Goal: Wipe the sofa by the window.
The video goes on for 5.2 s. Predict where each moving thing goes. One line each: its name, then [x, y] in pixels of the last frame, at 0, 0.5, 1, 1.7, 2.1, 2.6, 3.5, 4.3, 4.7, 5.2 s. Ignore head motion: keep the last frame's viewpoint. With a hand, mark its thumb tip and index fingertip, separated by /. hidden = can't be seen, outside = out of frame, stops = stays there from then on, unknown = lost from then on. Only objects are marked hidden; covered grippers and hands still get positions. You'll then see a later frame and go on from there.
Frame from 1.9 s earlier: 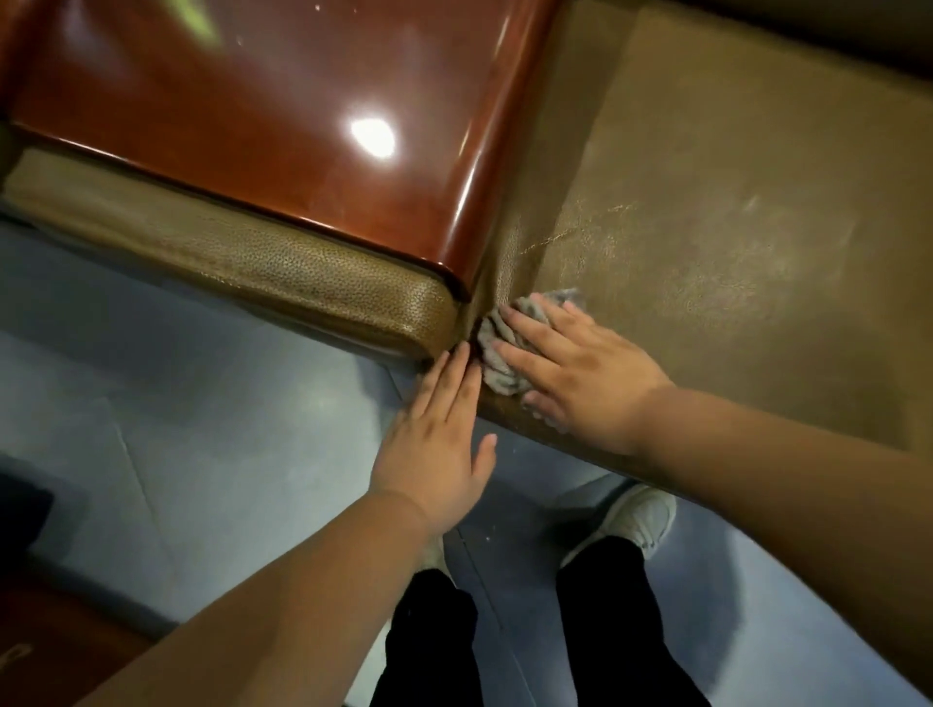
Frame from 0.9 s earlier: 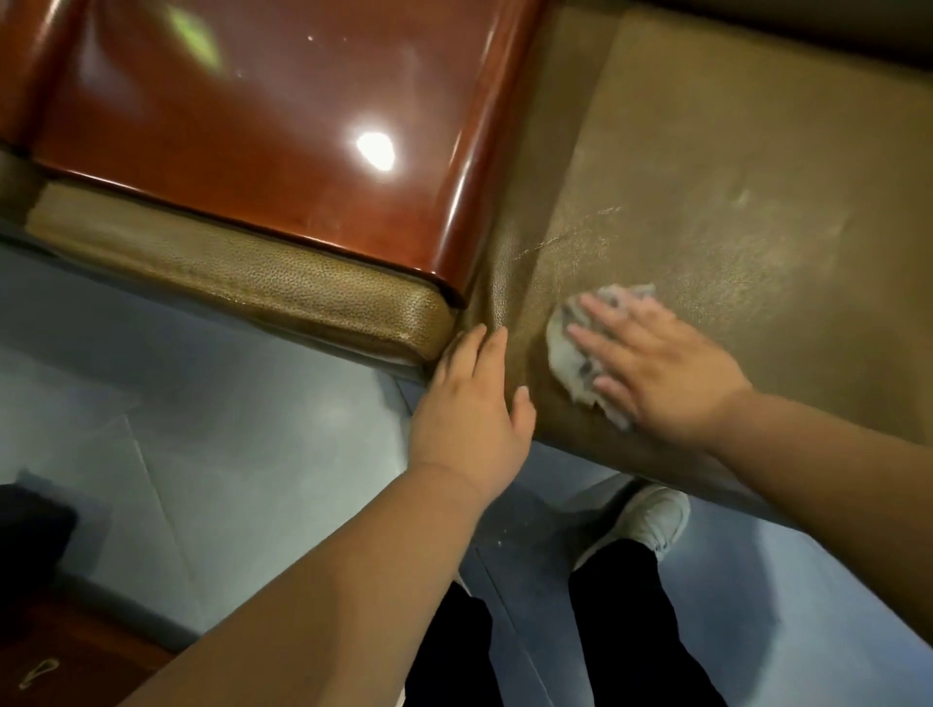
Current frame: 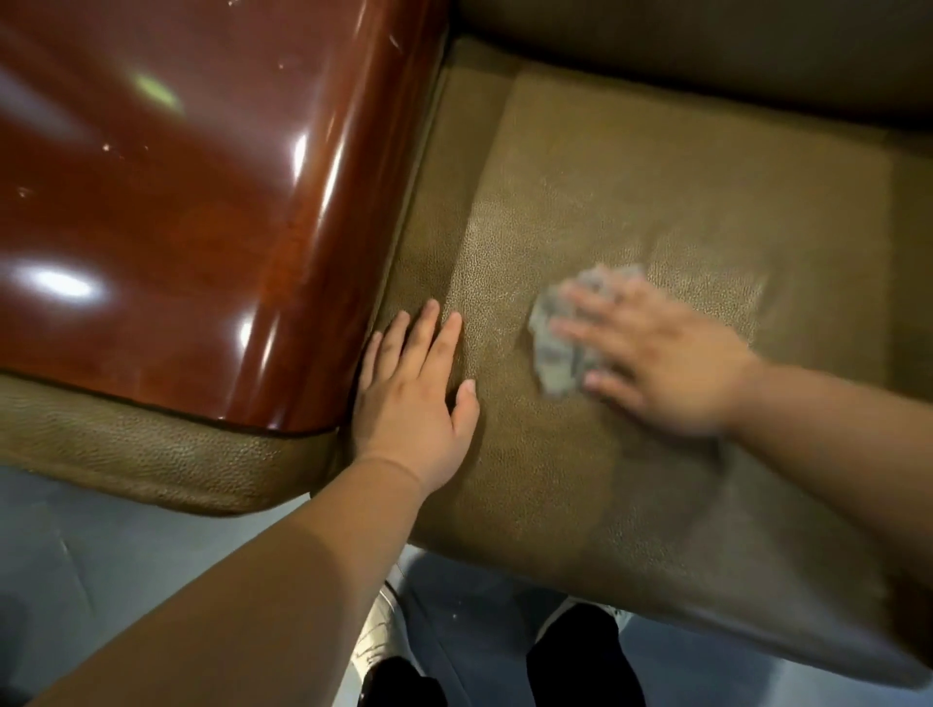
gray cleaning cloth: [577, 327] [556, 425] [712, 257] hidden hidden hidden hidden hidden hidden hidden
left hand: [463, 381]/[447, 312] [460, 408]/[444, 320] [373, 405]/[395, 349] unknown
right hand: [581, 371]/[560, 318] [583, 472]/[534, 420] [705, 312]/[724, 230] unknown

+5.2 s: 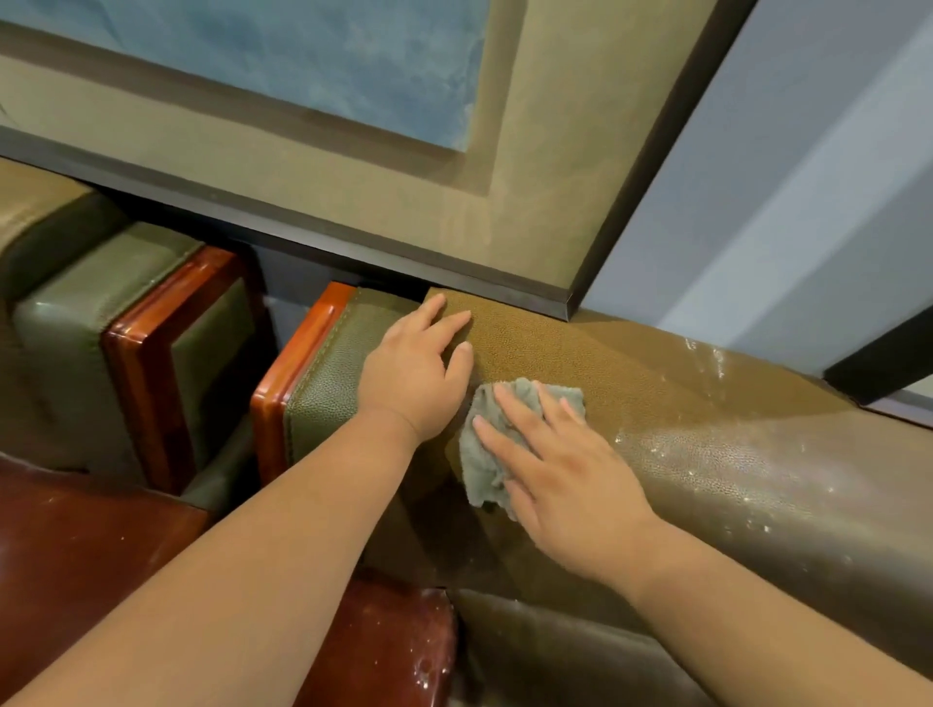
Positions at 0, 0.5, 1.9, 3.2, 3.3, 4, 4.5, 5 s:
gray cleaning cloth: [513, 440] [529, 420] [638, 355] [739, 369] [661, 354] [761, 407] [724, 450] [765, 472]
left hand: [465, 341]/[468, 309] [478, 346]/[466, 308] [554, 353]/[533, 322] [552, 349]/[535, 325] [551, 350]/[535, 327] [553, 348]/[537, 327] [555, 355]/[541, 336] [712, 401]/[689, 360]
right hand: [503, 484]/[481, 423] [536, 445]/[517, 382] [618, 347]/[629, 320] [722, 352]/[735, 343] [640, 364]/[642, 340] [750, 409]/[758, 384] [703, 461]/[717, 416] [734, 493]/[737, 443]

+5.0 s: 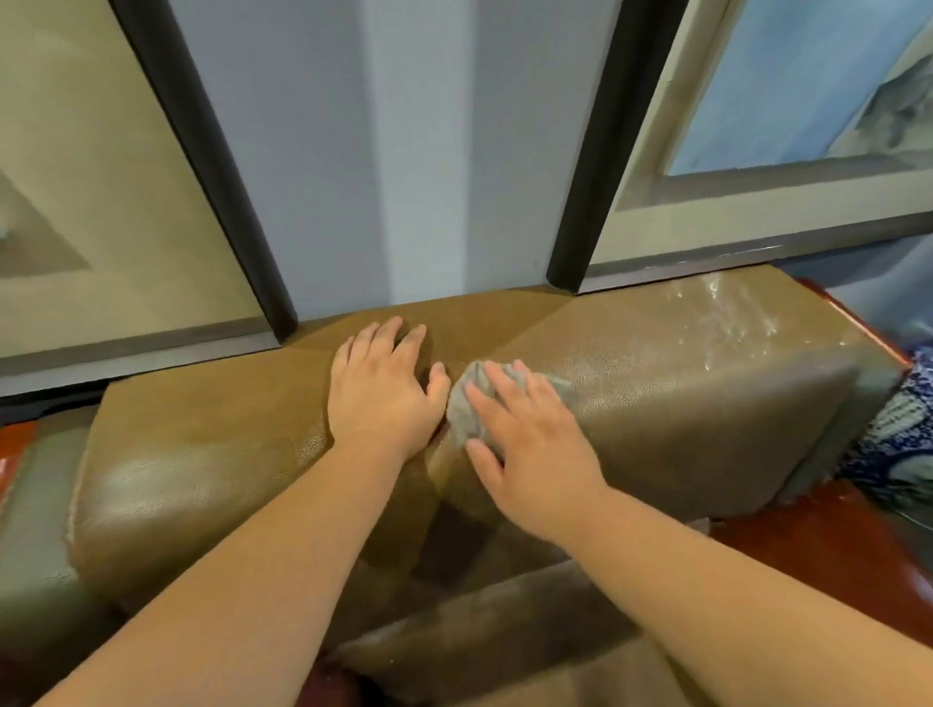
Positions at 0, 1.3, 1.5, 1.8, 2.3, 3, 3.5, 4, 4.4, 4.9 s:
gray cleaning cloth: [496, 404] [624, 408] [624, 413] [610, 411] [737, 366] [690, 345] [676, 316] [733, 288] [716, 306] [719, 295]
left hand: [436, 361]/[416, 327] [613, 343]/[593, 317] [608, 359]/[584, 334] [602, 349]/[592, 326] [609, 364]/[590, 329] [606, 364]/[587, 329] [604, 363]/[572, 316] stops
right hand: [473, 439]/[471, 387] [607, 427]/[596, 377] [653, 410]/[639, 369] [628, 413]/[631, 376] [726, 364]/[731, 337] [681, 365]/[673, 335] [676, 326]/[668, 301] [718, 299]/[727, 285] [703, 318]/[699, 296] [715, 300]/[721, 287]

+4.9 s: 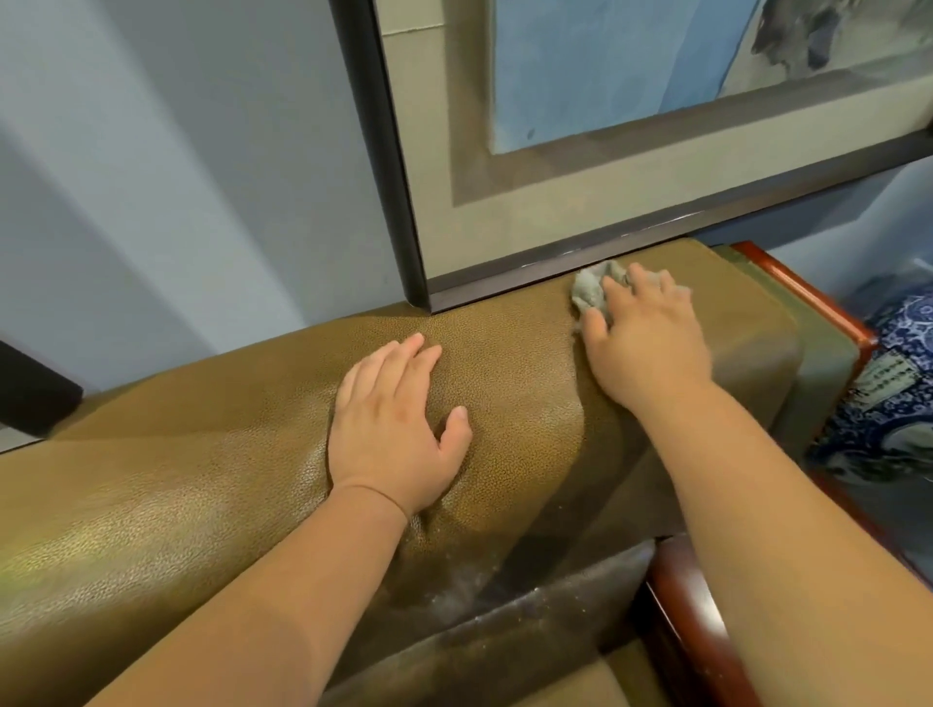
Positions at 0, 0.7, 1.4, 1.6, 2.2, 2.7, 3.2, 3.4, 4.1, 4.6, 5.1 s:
gray cleaning cloth: [608, 293] [501, 481] [632, 446] [734, 435] [710, 481] [692, 494] [698, 483] [733, 410] [707, 504] [683, 478] [553, 519]
left hand: [454, 402]/[427, 350] [455, 401]/[438, 356] [643, 368]/[650, 321] [640, 374]/[649, 322] [642, 380]/[648, 320] [652, 392]/[648, 323] [651, 392]/[646, 323] [647, 388]/[649, 323] [644, 384]/[649, 325] [640, 404]/[654, 343] [521, 467]/[556, 408]
right hand: [598, 302]/[615, 280] [475, 518]/[499, 448] [635, 441]/[657, 401] [748, 439]/[780, 430] [691, 471]/[741, 475] [677, 485]/[706, 495] [685, 474]/[729, 478] [726, 405]/[767, 382] [696, 498]/[717, 509] [657, 471]/[706, 467] [513, 518]/[575, 480]

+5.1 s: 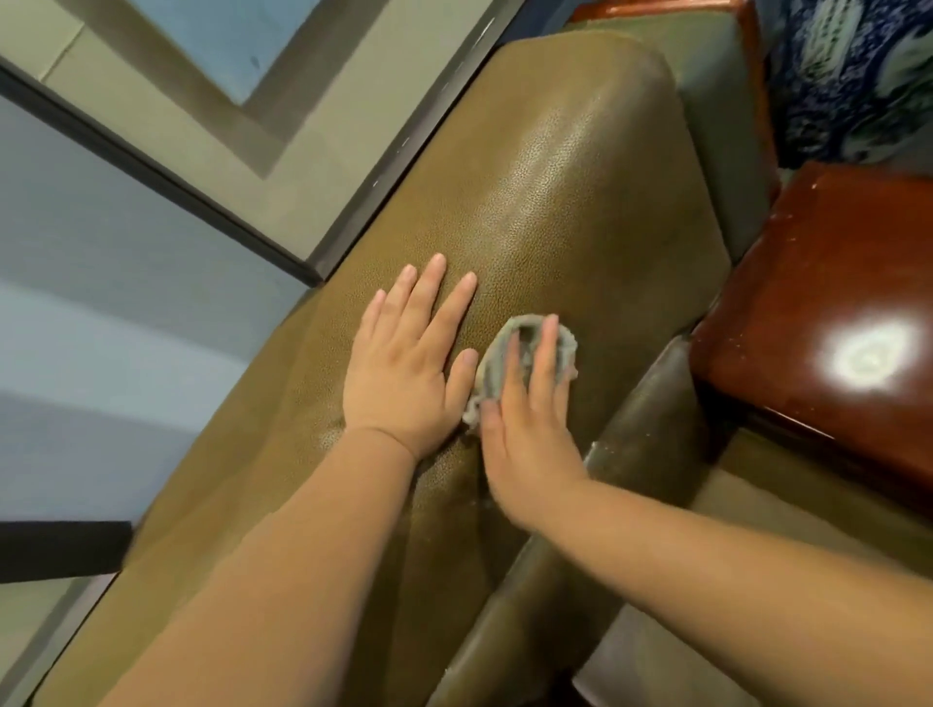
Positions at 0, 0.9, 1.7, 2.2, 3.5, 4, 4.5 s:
gray cleaning cloth: [520, 369] [537, 366] [524, 452] [547, 472] [438, 484] [533, 445] [572, 451]
left hand: [466, 346]/[461, 277] [470, 360]/[446, 276] [494, 378]/[482, 289] [502, 388]/[503, 305] [366, 460]/[357, 387] [395, 476]/[374, 395] [407, 483]/[370, 392]
right hand: [484, 390]/[520, 324] [497, 405]/[531, 332] [481, 476]/[532, 421] [516, 483]/[564, 437] [395, 510]/[426, 444] [499, 453]/[542, 411] [544, 460]/[593, 424]

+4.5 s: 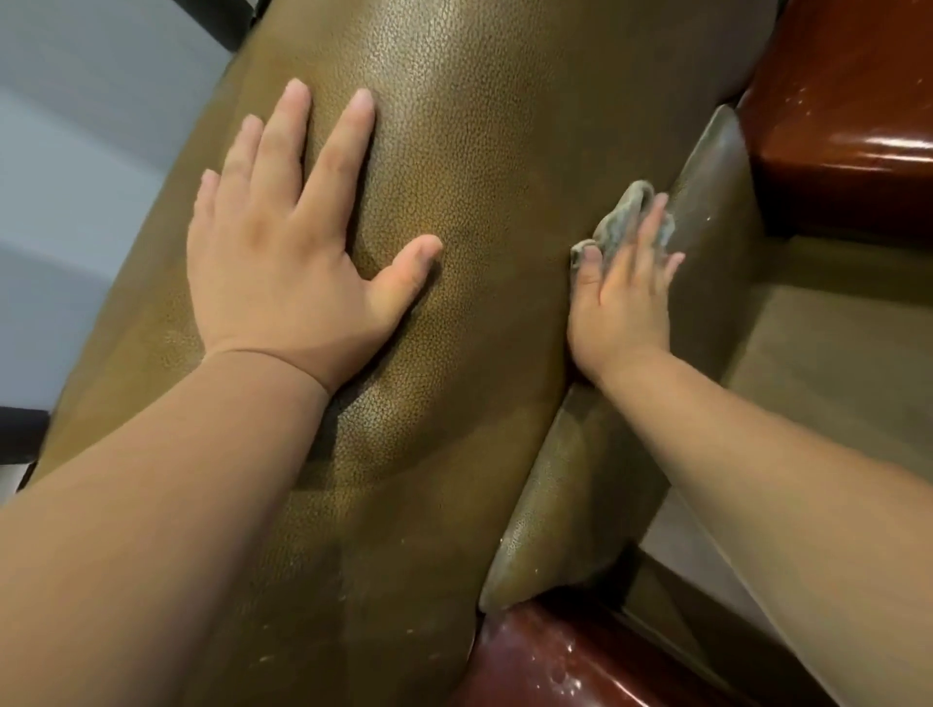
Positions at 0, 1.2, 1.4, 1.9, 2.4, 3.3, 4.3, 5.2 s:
gray cleaning cloth: [627, 233] [621, 298] [652, 246] [603, 322] [484, 372] [341, 625] [487, 563] [438, 672]
left hand: [427, 228]/[348, 95] [416, 225]/[344, 86] [418, 225]/[345, 92] [420, 228]/[348, 96] [410, 230]/[336, 95] [225, 554]/[166, 451] [264, 551]/[167, 456] outside/[194, 687]
right hand: [595, 242]/[646, 202] [587, 307]/[637, 266] [626, 243]/[663, 214] [565, 330]/[620, 302] [425, 403]/[501, 319] [289, 676]/[301, 597] [462, 591]/[499, 514] [409, 695]/[464, 628]

